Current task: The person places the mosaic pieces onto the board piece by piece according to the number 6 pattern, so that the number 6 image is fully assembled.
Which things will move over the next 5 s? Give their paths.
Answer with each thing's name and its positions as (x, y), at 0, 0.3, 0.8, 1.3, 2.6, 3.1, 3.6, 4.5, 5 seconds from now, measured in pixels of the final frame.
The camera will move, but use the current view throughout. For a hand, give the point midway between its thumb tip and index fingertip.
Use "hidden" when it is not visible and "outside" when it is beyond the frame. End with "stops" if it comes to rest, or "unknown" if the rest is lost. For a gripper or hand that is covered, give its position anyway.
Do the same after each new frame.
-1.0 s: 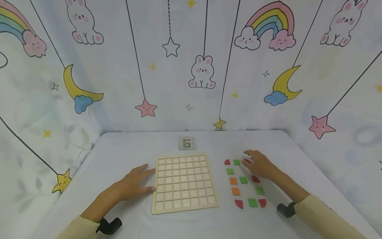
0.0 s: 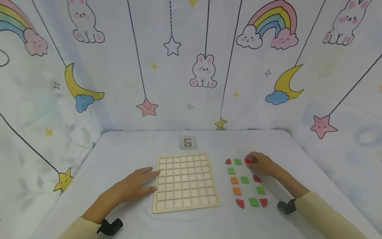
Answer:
red quarter-circle tile: (248, 161) (248, 161) (248, 160) (233, 156) (190, 163) stops
right hand: (249, 164) (250, 164) (249, 163) (233, 158) (191, 166) (194, 165) (225, 154) (239, 163) (238, 162)

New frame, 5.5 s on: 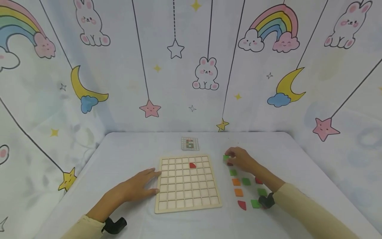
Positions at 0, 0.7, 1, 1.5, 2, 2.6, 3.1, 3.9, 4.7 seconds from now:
green square tile: (227, 158) (199, 160) (191, 161) (187, 164) stops
right hand: (227, 158) (199, 161) (191, 162) (187, 165) (186, 166) (187, 166) (207, 159) (232, 163) (230, 163)

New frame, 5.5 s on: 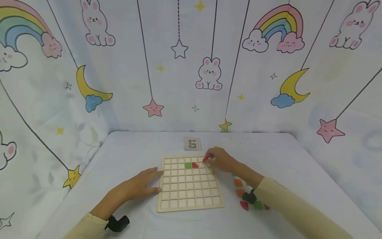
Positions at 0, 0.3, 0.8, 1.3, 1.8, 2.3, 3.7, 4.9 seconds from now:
red quarter-circle tile: (205, 160) (194, 160) (183, 164) stops
green square tile: (236, 172) (236, 172) (236, 172) (236, 172) (236, 172) (236, 172) (236, 172) (221, 167)
right hand: (208, 160) (196, 161) (183, 166) (182, 167) (183, 168) (186, 166) (238, 174) (223, 167)

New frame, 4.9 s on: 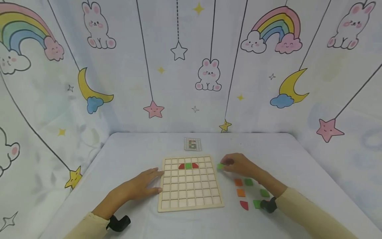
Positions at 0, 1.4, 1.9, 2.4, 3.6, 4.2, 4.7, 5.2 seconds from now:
green square tile: (221, 167) (182, 172) stops
red quarter-circle tile: (261, 181) (261, 181) (261, 181) (261, 181) (261, 181) (260, 180) (260, 179) (256, 174)
right hand: (223, 167) (185, 173) (183, 175) (186, 174) (253, 168) (260, 183) (260, 183) (256, 177)

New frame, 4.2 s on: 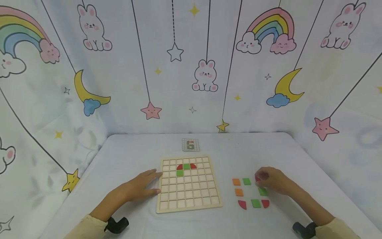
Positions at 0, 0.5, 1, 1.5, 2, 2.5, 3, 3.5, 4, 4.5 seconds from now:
red quarter-circle tile: (258, 179) (258, 178) (253, 173) (225, 168) (199, 173) (195, 178) stops
right hand: (258, 182) (258, 182) (253, 177) (224, 172) (198, 177) (195, 180) (196, 181) (204, 177) (228, 172) (247, 177)

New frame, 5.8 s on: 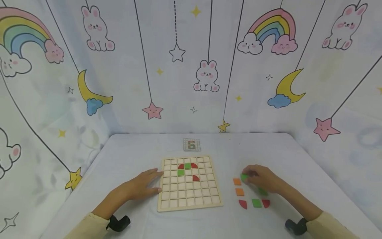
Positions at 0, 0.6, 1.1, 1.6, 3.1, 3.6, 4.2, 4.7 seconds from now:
green square tile: (245, 177) (219, 170) (198, 172) (189, 176) stops
right hand: (245, 178) (221, 172) (198, 174) (189, 177) (218, 169) (236, 180) (240, 184) (237, 181)

